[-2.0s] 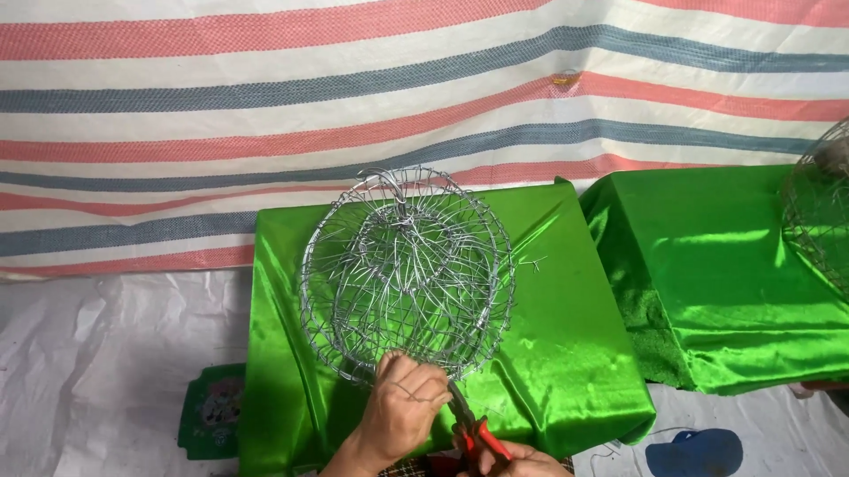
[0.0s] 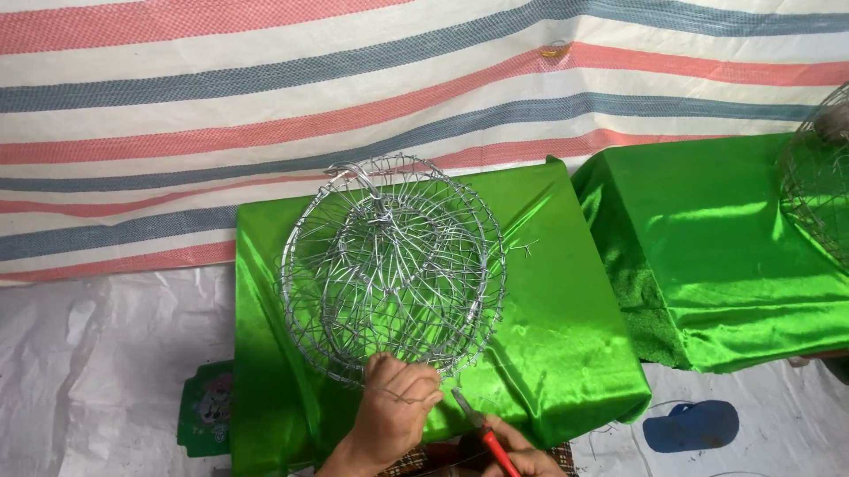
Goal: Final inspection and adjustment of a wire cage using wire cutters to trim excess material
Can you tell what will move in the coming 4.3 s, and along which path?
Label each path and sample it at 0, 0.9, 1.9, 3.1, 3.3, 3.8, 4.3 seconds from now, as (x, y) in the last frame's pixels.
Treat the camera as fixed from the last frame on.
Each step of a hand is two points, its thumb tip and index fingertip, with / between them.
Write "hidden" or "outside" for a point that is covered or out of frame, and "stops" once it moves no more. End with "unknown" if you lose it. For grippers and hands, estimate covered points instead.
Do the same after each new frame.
silver wire cage with hook: (393, 272) (407, 263) (396, 271) (395, 267) stops
red-handled wire cutters: (486, 432) (485, 405) (494, 395) (497, 392) (503, 405) (488, 430) (486, 432)
left hand: (441, 384)/(440, 392) (451, 383)/(454, 388) (454, 375)/(447, 391) (456, 373)/(452, 381) (453, 366)/(457, 352) (449, 365)/(452, 362) (445, 369)/(451, 365)
right hand: outside (501, 449)/(477, 416) (542, 400)/(496, 371) (525, 409)/(521, 377) (530, 425)/(536, 411) outside/(480, 462) outside/(475, 465)

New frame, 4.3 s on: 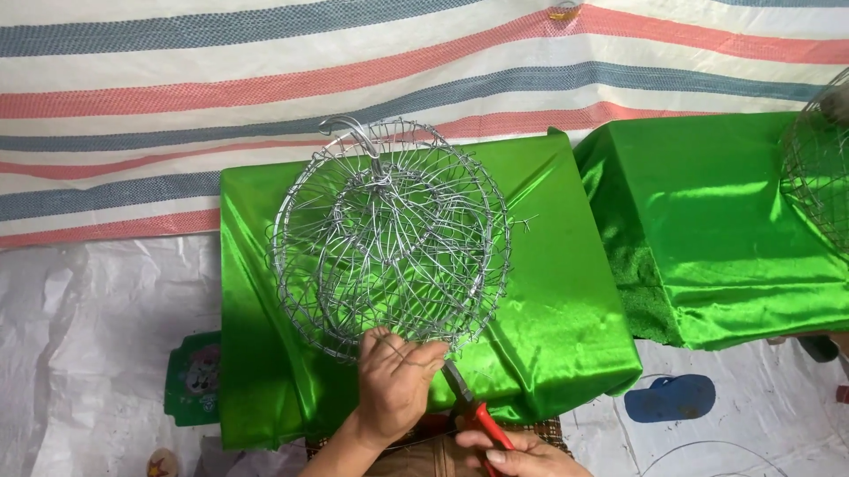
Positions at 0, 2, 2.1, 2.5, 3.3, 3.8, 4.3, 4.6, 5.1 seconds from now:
silver wire cage with hook: (389, 241) (393, 243) (397, 247) (397, 245) (400, 256) (398, 257) (387, 266) (384, 263) (371, 270)
red-handled wire cutters: (478, 412) hidden (508, 419) (543, 324) (543, 367) stops
left hand: (439, 350)/(446, 347) (449, 349)/(446, 347) (449, 356)/(447, 351) (447, 351)/(437, 351) (440, 351)/(434, 333) (439, 335)/(429, 329) (428, 329)/(428, 337) (427, 332)/(427, 336) (438, 325)/(408, 308)

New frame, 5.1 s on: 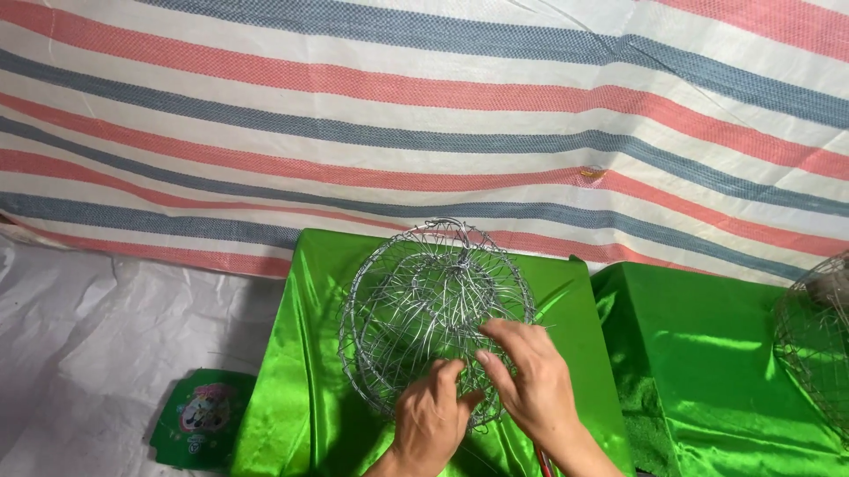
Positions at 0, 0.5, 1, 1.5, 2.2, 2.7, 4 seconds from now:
left hand: (476, 384)/(459, 362) (443, 386)/(452, 377) (471, 433)/(478, 416) (480, 424)/(484, 416) (471, 447)/(476, 438) (480, 436)/(472, 441) (481, 412)/(489, 389)
right hand: (479, 352)/(485, 328) (464, 324)/(466, 329) (469, 371)/(466, 374) (476, 376)/(467, 367) (463, 422)/(466, 397) (463, 416)/(469, 401) (482, 404)/(483, 405)

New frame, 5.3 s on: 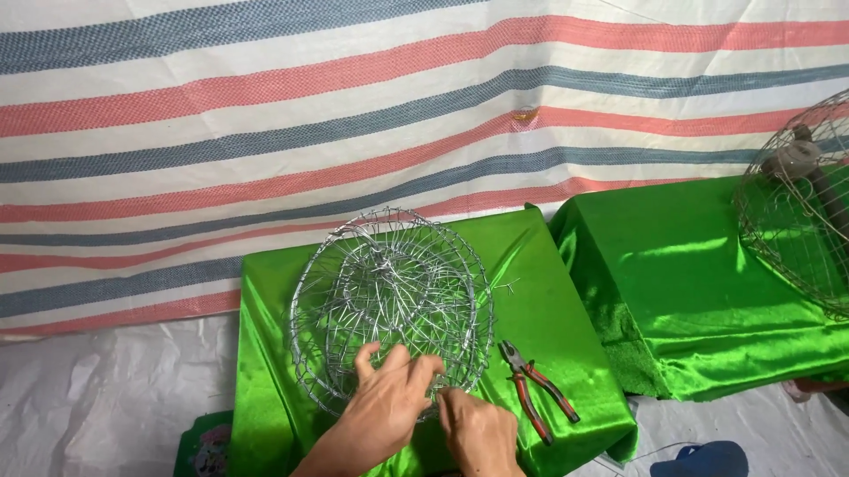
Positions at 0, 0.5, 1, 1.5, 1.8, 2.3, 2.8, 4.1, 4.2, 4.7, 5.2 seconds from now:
left hand: (425, 392)/(438, 373) (417, 383)/(419, 364) (436, 400)/(429, 377) (437, 393)/(431, 386) (437, 389)/(435, 393) (447, 411)/(427, 379) (435, 404)/(425, 381) (441, 399)/(421, 372) (441, 396)/(426, 373) (442, 402)/(412, 383) (447, 388)/(426, 371)
right hand: (446, 397)/(451, 409) (433, 411)/(449, 417) (443, 402)/(458, 414) (466, 412)/(469, 419) (473, 422)/(481, 431) (462, 422)/(477, 427) (450, 420)/(469, 429) (454, 423)/(472, 430) (455, 423)/(474, 432) (514, 403)/(532, 392) (539, 389)/(546, 367)

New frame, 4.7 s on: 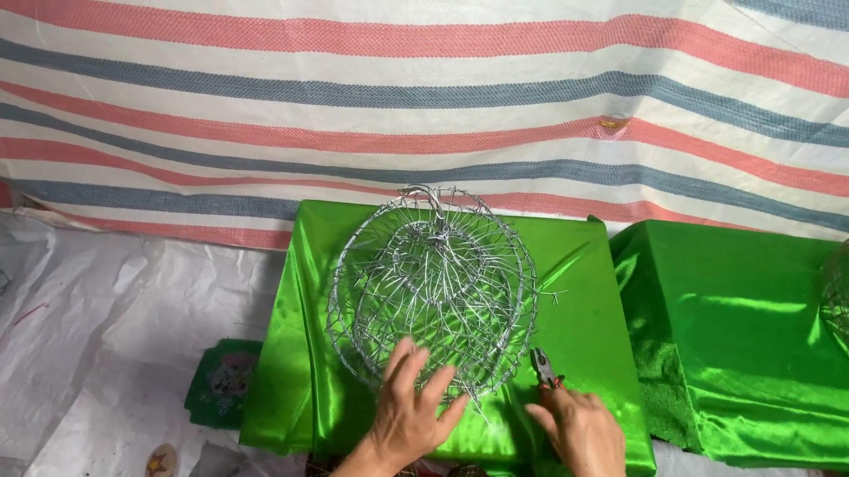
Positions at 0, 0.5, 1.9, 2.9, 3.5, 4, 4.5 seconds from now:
red-handled wire cutters: (548, 378) (553, 370) (528, 437) (508, 425) (520, 433) (529, 435) (529, 432)
right hand: (532, 409)/(552, 404) (555, 402)/(566, 382) (542, 448)/(539, 425) (516, 433)/(516, 428) (533, 446)/(529, 425) (542, 454)/(540, 436) (556, 442)/(563, 419)

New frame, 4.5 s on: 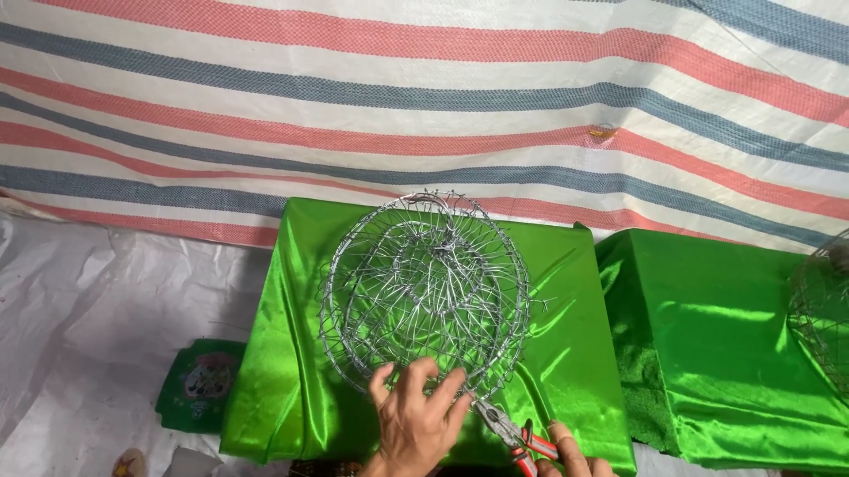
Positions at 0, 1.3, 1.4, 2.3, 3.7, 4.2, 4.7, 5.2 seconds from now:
red-handled wire cutters: (521, 444) hidden hidden (574, 467) (514, 415) (520, 425) (513, 432) (506, 448)
left hand: (466, 390)/(462, 371) (459, 394)/(466, 381) (457, 389)/(463, 380) (487, 428)/(497, 414) (455, 403)/(439, 377) (452, 397)/(444, 396) (455, 406)/(440, 400) (436, 401)/(424, 390)

